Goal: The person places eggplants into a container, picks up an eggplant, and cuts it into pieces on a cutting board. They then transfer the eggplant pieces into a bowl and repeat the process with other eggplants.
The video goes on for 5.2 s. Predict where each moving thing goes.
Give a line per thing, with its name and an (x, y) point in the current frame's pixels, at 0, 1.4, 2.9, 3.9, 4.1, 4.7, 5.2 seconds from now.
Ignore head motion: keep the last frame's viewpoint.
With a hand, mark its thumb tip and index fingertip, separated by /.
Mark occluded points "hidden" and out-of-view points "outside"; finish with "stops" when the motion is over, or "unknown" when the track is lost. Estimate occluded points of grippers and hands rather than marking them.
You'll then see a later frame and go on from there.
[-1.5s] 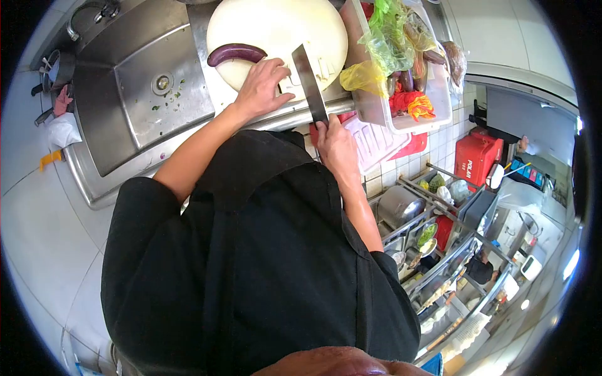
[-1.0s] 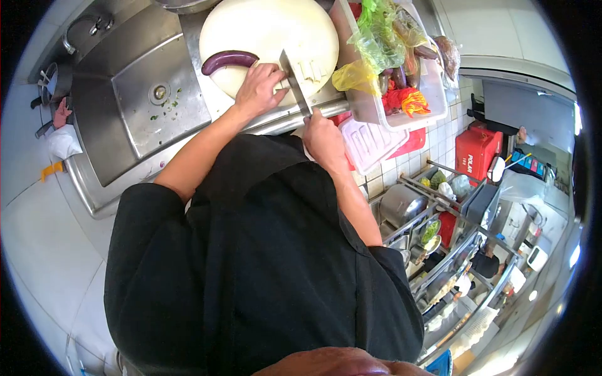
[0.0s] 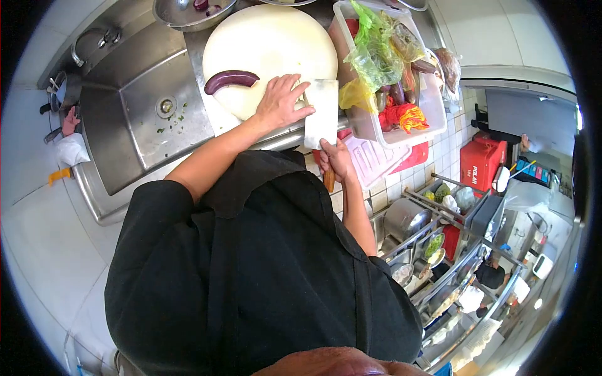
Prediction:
steel cleaver: (322, 117) (301, 92) (270, 94) (286, 103) (291, 106) (289, 115) (285, 105)
curved purple eggplant: (230, 77) (262, 96) (259, 97) (275, 107) (277, 106) (276, 110) (268, 114)
left hand: (310, 109)/(307, 83) (261, 109)/(258, 89) (256, 116)/(250, 98) (270, 112)/(273, 100) (271, 110)/(273, 100) (270, 110)/(272, 100) (261, 122)/(262, 111)
right hand: (321, 139)/(321, 145) (308, 126)/(315, 125) (284, 128)/(292, 129) (297, 135)/(305, 135) (303, 140)/(310, 142) (304, 150)/(312, 151) (299, 137)/(307, 136)

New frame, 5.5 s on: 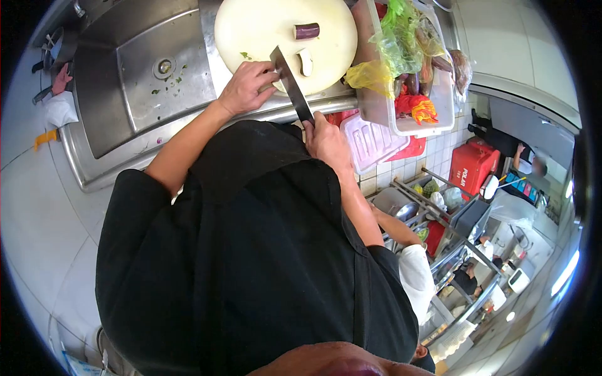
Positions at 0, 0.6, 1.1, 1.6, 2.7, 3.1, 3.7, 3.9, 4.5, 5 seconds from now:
steel cleaver: (293, 87) (322, 73) (316, 77) (330, 76) (327, 78) stops
curved purple eggplant: (277, 82) (283, 77) (289, 79) (297, 73) (288, 76) (284, 74) (295, 67) (296, 41) outside hidden
short purple eggplant segment: (307, 31) (307, 31) (307, 31) (307, 31) (307, 31) (307, 31) (307, 31) (307, 31) (308, 33) (297, 47)
left hand: (272, 90)/(276, 77) (286, 79)/(286, 65) (298, 72)/(300, 58) (306, 67)/(307, 56) (296, 62)/(294, 56) (264, 73)/(279, 65) (289, 75)/(299, 63) (307, 46)/(308, 29) (300, 43)/(316, 30) (290, 49)/(298, 32)
right hand: (308, 123)/(316, 126) (326, 106)/(333, 107) (321, 109)/(328, 112) (332, 109)/(338, 113) (329, 104)/(335, 106) (327, 107)/(332, 111) stops

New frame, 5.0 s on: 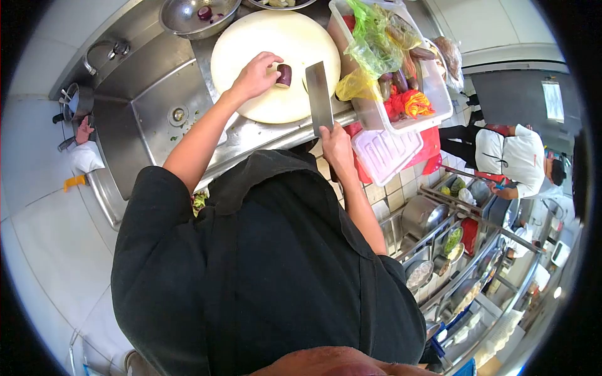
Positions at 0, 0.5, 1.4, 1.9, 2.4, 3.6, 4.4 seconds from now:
steel cleaver: (319, 101) (307, 108) (295, 104) (293, 108) (276, 109) (332, 104) (342, 107)
short purple eggplant segment: (283, 75) (284, 91) (277, 93) (266, 99) (265, 103) (289, 88) (296, 75)
left hand: (279, 79)/(282, 62) (279, 98)/(280, 81) (278, 100)/(276, 87) (267, 111)/(264, 98) (267, 113)/(262, 99) (279, 114)/(295, 81) (290, 80)/(296, 68)
right hand: (323, 126)/(329, 126) (314, 138)/(321, 140) (306, 136)/(313, 137) (305, 138)/(314, 140) (293, 137)/(301, 135) (337, 133)/(341, 133) (343, 135)/(349, 136)

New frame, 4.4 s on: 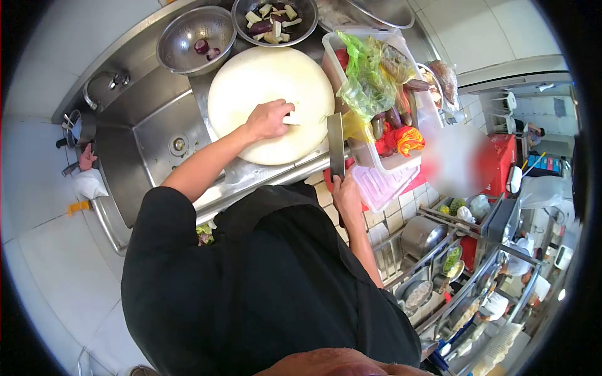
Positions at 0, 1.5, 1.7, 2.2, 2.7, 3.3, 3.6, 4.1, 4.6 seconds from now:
steel cleaver: (336, 148) (328, 144) (329, 143) (324, 143) (314, 133) (164, 253) (174, 256) (229, 145) (338, 143)
long dark eggplant: hidden (439, 60) (399, 52) (260, 127) (230, 136) (190, 261) (198, 290) (177, 193) (271, 131)
left hand: (284, 122)/(290, 110) (442, 82)/(441, 70) (400, 50)/(405, 31) (233, 132)/(233, 117) (246, 138)/(243, 121) (174, 248)/(181, 246) (177, 281)/(181, 274) (172, 198)/(157, 194) (255, 138)/(247, 132)
right hand: (336, 175)/(342, 175) (332, 174)/(334, 175) (333, 174)/(335, 174) (328, 172)/(330, 172) (317, 170)/(320, 162) (180, 228)/(168, 229) (184, 234)/(181, 232) (250, 170)/(258, 166) (337, 172)/(342, 172)

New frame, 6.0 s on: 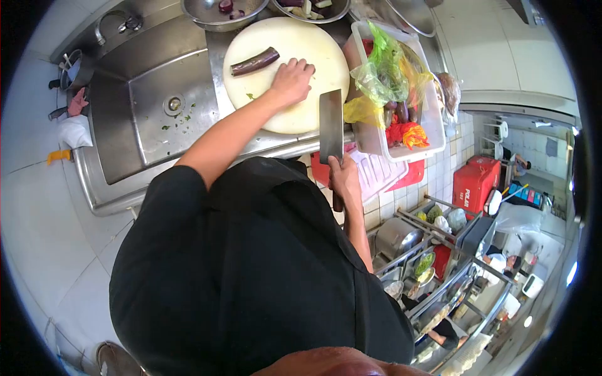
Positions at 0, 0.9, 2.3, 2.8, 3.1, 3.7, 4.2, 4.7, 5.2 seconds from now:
steel cleaver: (331, 128) (317, 116) (307, 118) (297, 123) (312, 114) (316, 111) (310, 141) (343, 90) (321, 104)
cut eggplant tip pieces: (299, 73) (298, 113) (285, 121) (285, 120) (290, 114) (300, 111) (304, 116) (314, 7) (306, 8)
left hand: (307, 81)/(311, 73) (299, 120)/(302, 109) (282, 129)/(285, 117) (286, 129)/(286, 117) (295, 122)/(294, 109) (301, 118)/(302, 107) (315, 114)/(316, 98) (313, 8)/outside (237, 83)/(228, 73)
right hand: (331, 157)/(333, 158) (321, 150)/(327, 152) (314, 152)/(320, 148) (308, 155)/(314, 157) (320, 149)/(325, 151) (322, 142)/(327, 143) (314, 155)/(316, 162) (340, 117)/(338, 125) (322, 132)/(322, 136)

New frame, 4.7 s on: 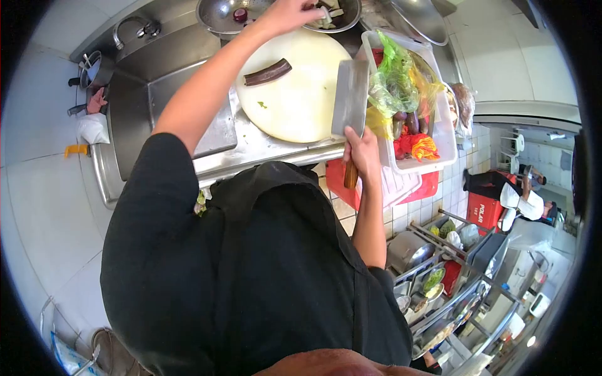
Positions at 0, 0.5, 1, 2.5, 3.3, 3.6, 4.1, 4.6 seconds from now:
steel cleaver: (350, 100) (330, 114) (340, 112) (316, 136) (306, 131) (304, 128) (302, 125) (296, 125)
long dark eggplant: (268, 73) (268, 73) (268, 73) (300, 110) (292, 118) (291, 119) (276, 129) (284, 127)
left hand: (320, 18)/(312, 4) (249, 91)/(241, 82) (215, 78)/(208, 73) (288, 118)/(291, 105) (291, 129)/(292, 111) (290, 129)/(292, 109) (284, 137)/(282, 119) (288, 137)/(284, 118)
right hand: (346, 127)/(345, 135) (329, 142)/(330, 146) (336, 140)/(339, 142) (323, 164)/(329, 166) (313, 166)/(320, 171) (311, 162)/(317, 167) (310, 159)/(317, 163) (308, 155)/(316, 160)

